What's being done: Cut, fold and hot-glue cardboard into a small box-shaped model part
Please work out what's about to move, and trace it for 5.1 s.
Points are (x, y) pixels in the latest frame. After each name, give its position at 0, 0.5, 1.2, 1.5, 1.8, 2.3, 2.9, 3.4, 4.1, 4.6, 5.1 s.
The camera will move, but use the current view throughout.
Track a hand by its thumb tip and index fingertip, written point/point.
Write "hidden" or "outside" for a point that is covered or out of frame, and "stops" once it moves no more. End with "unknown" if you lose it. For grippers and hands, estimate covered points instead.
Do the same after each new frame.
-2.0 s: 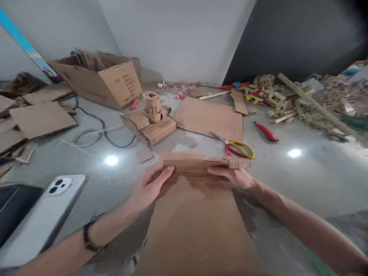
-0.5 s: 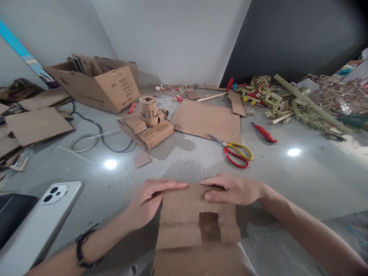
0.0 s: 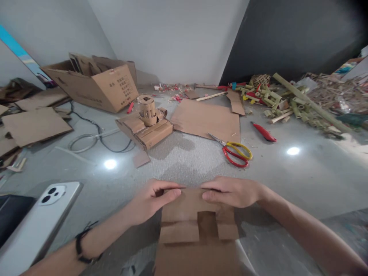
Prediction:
folded cardboard piece with a rectangular cutout: (199, 230) (214, 223) (196, 187) (192, 179) (202, 182) (237, 221) (223, 212) (220, 209) (215, 207) (215, 207) (211, 204)
left hand: (181, 192)/(187, 188) (178, 183)/(185, 187) (165, 167)/(171, 167) (161, 164)/(166, 163) (162, 168)/(169, 164) (167, 209)/(183, 192) (169, 206)/(172, 199) (169, 208)/(172, 202) (168, 204)/(177, 189) (168, 204)/(176, 188) (167, 200)/(176, 193)
right hand: (202, 197)/(213, 206) (205, 169)/(204, 175) (246, 131)/(231, 136) (221, 156)/(217, 139) (213, 164)/(207, 159) (214, 175)/(205, 191) (210, 164)/(208, 184) (214, 164)/(190, 174) (208, 162)/(189, 170) (208, 161)/(190, 169) (205, 154)/(189, 164)

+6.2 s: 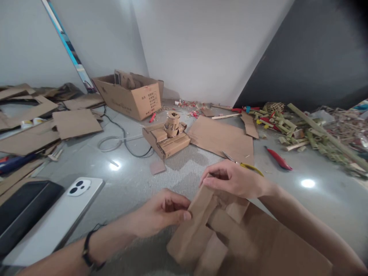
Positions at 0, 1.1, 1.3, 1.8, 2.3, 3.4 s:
folded cardboard piece with a rectangular cutout: (233, 234) (208, 191) (209, 195) (212, 203) (211, 203) (214, 208)
left hand: (197, 217)/(197, 228) (182, 184)/(178, 176) (185, 188)/(182, 180) (188, 192)/(185, 186) unknown
right hand: (203, 181)/(202, 190) (228, 179)/(224, 156) (227, 178)/(226, 167) (234, 167)/(231, 176) (227, 171)/(229, 171) (232, 170)/(225, 159)

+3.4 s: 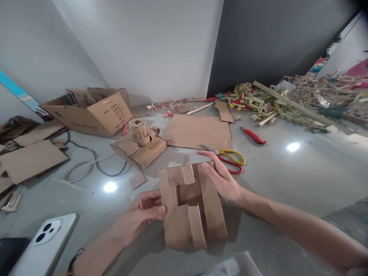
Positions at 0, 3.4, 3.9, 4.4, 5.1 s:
folded cardboard piece with a rectangular cutout: (193, 205) (189, 211) (189, 198) (157, 230) (175, 223)
left hand: (169, 209)/(176, 195) (156, 229)/(159, 237) (162, 228)/(169, 195) unknown
right hand: (204, 163)/(197, 154) (215, 207)/(190, 197) (213, 195)/(201, 198) (162, 201)/(138, 182) (159, 185)/(145, 181)

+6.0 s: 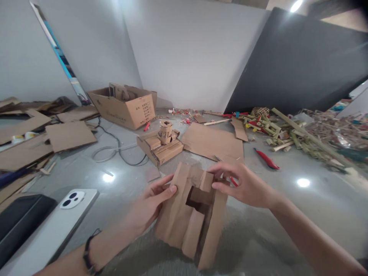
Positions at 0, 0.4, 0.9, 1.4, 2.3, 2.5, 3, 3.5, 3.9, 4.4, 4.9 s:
folded cardboard piece with a rectangular cutout: (193, 213) (193, 214) (195, 205) (197, 205) (188, 178) (190, 179) (192, 180) (191, 181) (191, 183) (192, 186) (189, 193)
left hand: (178, 185)/(180, 174) (180, 185)/(179, 175) (174, 184)/(176, 172) (168, 191)/(176, 178) (171, 182)/(176, 174) (169, 184)/(175, 174) (168, 185)/(175, 175) (171, 189)/(176, 177) (170, 188)/(175, 170) (167, 189)/(170, 166) (162, 190)/(172, 189)
right hand: (212, 183)/(207, 175) (214, 184)/(208, 173) (220, 185)/(216, 187) (225, 193)/(219, 195) (215, 177)/(210, 173) (218, 178)/(214, 177) (218, 184)/(213, 183) (219, 183)/(215, 185) (220, 185)/(215, 187) (219, 188)/(213, 189) (222, 196)/(215, 197)

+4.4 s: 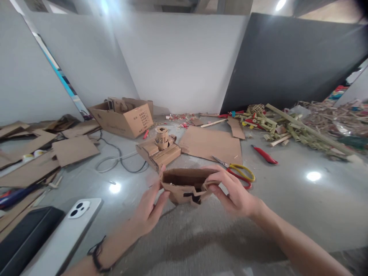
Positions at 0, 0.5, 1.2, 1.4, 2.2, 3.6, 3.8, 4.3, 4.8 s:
folded cardboard piece with a rectangular cutout: (187, 186) (184, 193) (186, 194) (186, 194) (179, 182) (182, 190) (182, 191) (184, 186) (185, 180)
left hand: (166, 192)/(167, 170) (158, 192)/(169, 191) (160, 191)/(168, 190) (162, 189)/(169, 187) (156, 177)/(162, 174) (153, 195)/(163, 191) (153, 195)/(163, 192) (161, 189)/(166, 185) (166, 181)/(167, 177)
right hand: (213, 186)/(206, 187) (214, 194)/(207, 194) (214, 192)/(206, 193) (214, 191)/(208, 192) (194, 205)/(197, 209) (207, 195)/(207, 179) (206, 196)/(207, 179) (204, 190)/(205, 179) (202, 179)/(204, 172)

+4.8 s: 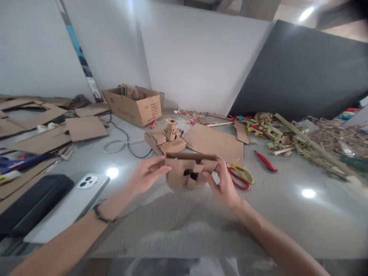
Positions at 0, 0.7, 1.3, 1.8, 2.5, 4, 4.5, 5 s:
folded cardboard piece with a rectangular cutout: (190, 171) (184, 175) (189, 178) (190, 184) (193, 188) (187, 197) (182, 185) (180, 183)
left hand: (172, 169)/(173, 166) (172, 165)/(172, 166) (178, 168)/(179, 170) (180, 172)/(181, 171) (182, 175)/(184, 175) (181, 172)/(180, 169) (174, 165)/(175, 164) (174, 165)/(173, 153)
right hand: (206, 173)/(208, 167) (202, 170)/(201, 171) (193, 188)/(190, 181) (194, 194)/(193, 182) (208, 166)/(213, 167) (231, 161)/(233, 160) (239, 181)/(245, 181) unknown

